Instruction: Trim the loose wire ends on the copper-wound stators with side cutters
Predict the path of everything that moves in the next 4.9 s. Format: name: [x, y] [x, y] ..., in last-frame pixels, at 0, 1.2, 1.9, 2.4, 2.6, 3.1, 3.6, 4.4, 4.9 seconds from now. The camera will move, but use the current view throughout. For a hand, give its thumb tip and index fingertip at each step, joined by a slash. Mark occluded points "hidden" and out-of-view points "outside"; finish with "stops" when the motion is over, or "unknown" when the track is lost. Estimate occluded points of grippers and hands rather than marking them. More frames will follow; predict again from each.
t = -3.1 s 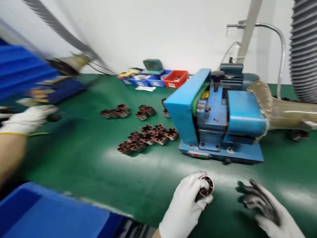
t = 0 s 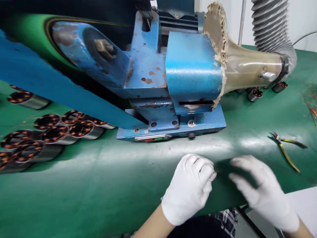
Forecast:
copper-wound stator: hidden [204, 182] [204, 194] [202, 171] [201, 172] hidden hidden hidden [195, 169]
yellow-handled side cutters: [285, 145] [285, 145] [285, 145] [285, 145] [285, 145] [284, 144] [245, 198] [247, 174] outside
left hand: [207, 177]/[215, 176] [215, 194]/[224, 178] [213, 202]/[222, 194] [208, 182]/[212, 165] [207, 180]/[210, 165] [220, 177]/[226, 173] [220, 183]/[225, 187] [205, 168]/[208, 170] [204, 167]/[202, 159]
right hand: [236, 168]/[232, 162] [228, 174]/[220, 183] [222, 173]/[220, 183] [225, 171]/[216, 174] [259, 159]/[245, 158] [277, 143]/[283, 141] [236, 203]/[232, 206] [248, 163]/[238, 165] outside/[316, 106]

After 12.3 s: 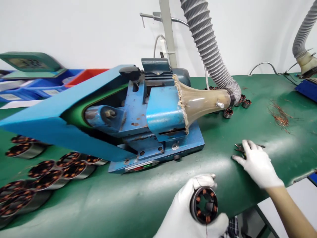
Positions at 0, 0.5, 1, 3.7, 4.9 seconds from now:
copper-wound stator: [204, 205] [204, 202] [217, 195] hidden hidden
copper-wound stator: [79, 171] [79, 171] [79, 171] [143, 202] [186, 194]
left hand: [218, 214]/[213, 183] [210, 173]/[220, 183] [196, 173]/[195, 171] [162, 229]/[150, 195] [197, 202]/[190, 181]
right hand: [236, 156]/[241, 145] [205, 203]/[207, 184] [209, 201]/[222, 181] [192, 199]/[187, 185] [198, 187]/[195, 192]

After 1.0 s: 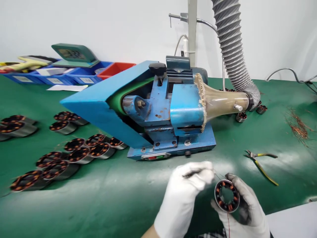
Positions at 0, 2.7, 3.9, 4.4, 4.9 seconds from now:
copper-wound stator: [102, 151] [155, 190] [194, 189] [190, 188] [201, 188]
left hand: [210, 170]/[208, 168] [169, 218]/[161, 184] [202, 200]/[198, 178] [215, 222]/[200, 173] [201, 193]/[208, 183]
right hand: [218, 201]/[233, 182] [198, 196]/[194, 182] [206, 185]/[202, 189] [222, 199]/[213, 187] [207, 188]/[205, 198]

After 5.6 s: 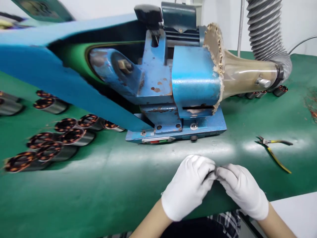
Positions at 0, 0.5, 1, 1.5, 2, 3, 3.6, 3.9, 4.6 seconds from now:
copper-wound stator: [211, 175] [205, 181] [205, 181] [209, 194] [208, 177] hidden hidden hidden hidden
yellow-handled side cutters: [272, 148] [272, 148] [272, 148] [272, 148] [272, 148] [275, 164] [235, 198] [235, 196] outside
left hand: [210, 177]/[215, 172] [214, 184]/[216, 170] [211, 196]/[223, 182] [209, 194]/[219, 175] [203, 174]/[216, 169] [210, 180]/[218, 181] [213, 183]/[219, 183] [212, 182]/[219, 183] unknown
right hand: [221, 174]/[210, 174] [224, 175]/[217, 181] [225, 179]/[221, 189] [226, 180]/[224, 190] [214, 165]/[217, 179] [263, 168]/[260, 159] [230, 210]/[228, 194] [229, 198]/[223, 194] [306, 121]/[300, 117]

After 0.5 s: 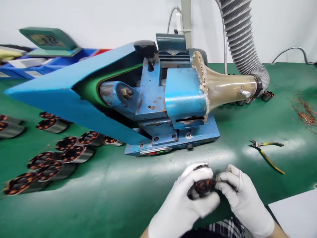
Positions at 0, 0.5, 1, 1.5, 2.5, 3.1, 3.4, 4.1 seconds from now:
copper-wound stator: [202, 188] [202, 187] [205, 200] [205, 185] hidden hidden hidden hidden
yellow-handled side cutters: [265, 151] [265, 151] [265, 151] [265, 151] [269, 166] [234, 205] [233, 202] [303, 123]
left hand: [210, 191]/[212, 176] [208, 202]/[218, 187] [206, 201]/[212, 179] [201, 182]/[212, 175] [209, 188]/[217, 188] stops
right hand: [220, 181]/[214, 187] [220, 185]/[217, 195] [222, 185]/[220, 195] [211, 172]/[215, 186] [259, 172]/[257, 163] [230, 218]/[228, 202] [228, 205]/[223, 202] [293, 123]/[288, 120]

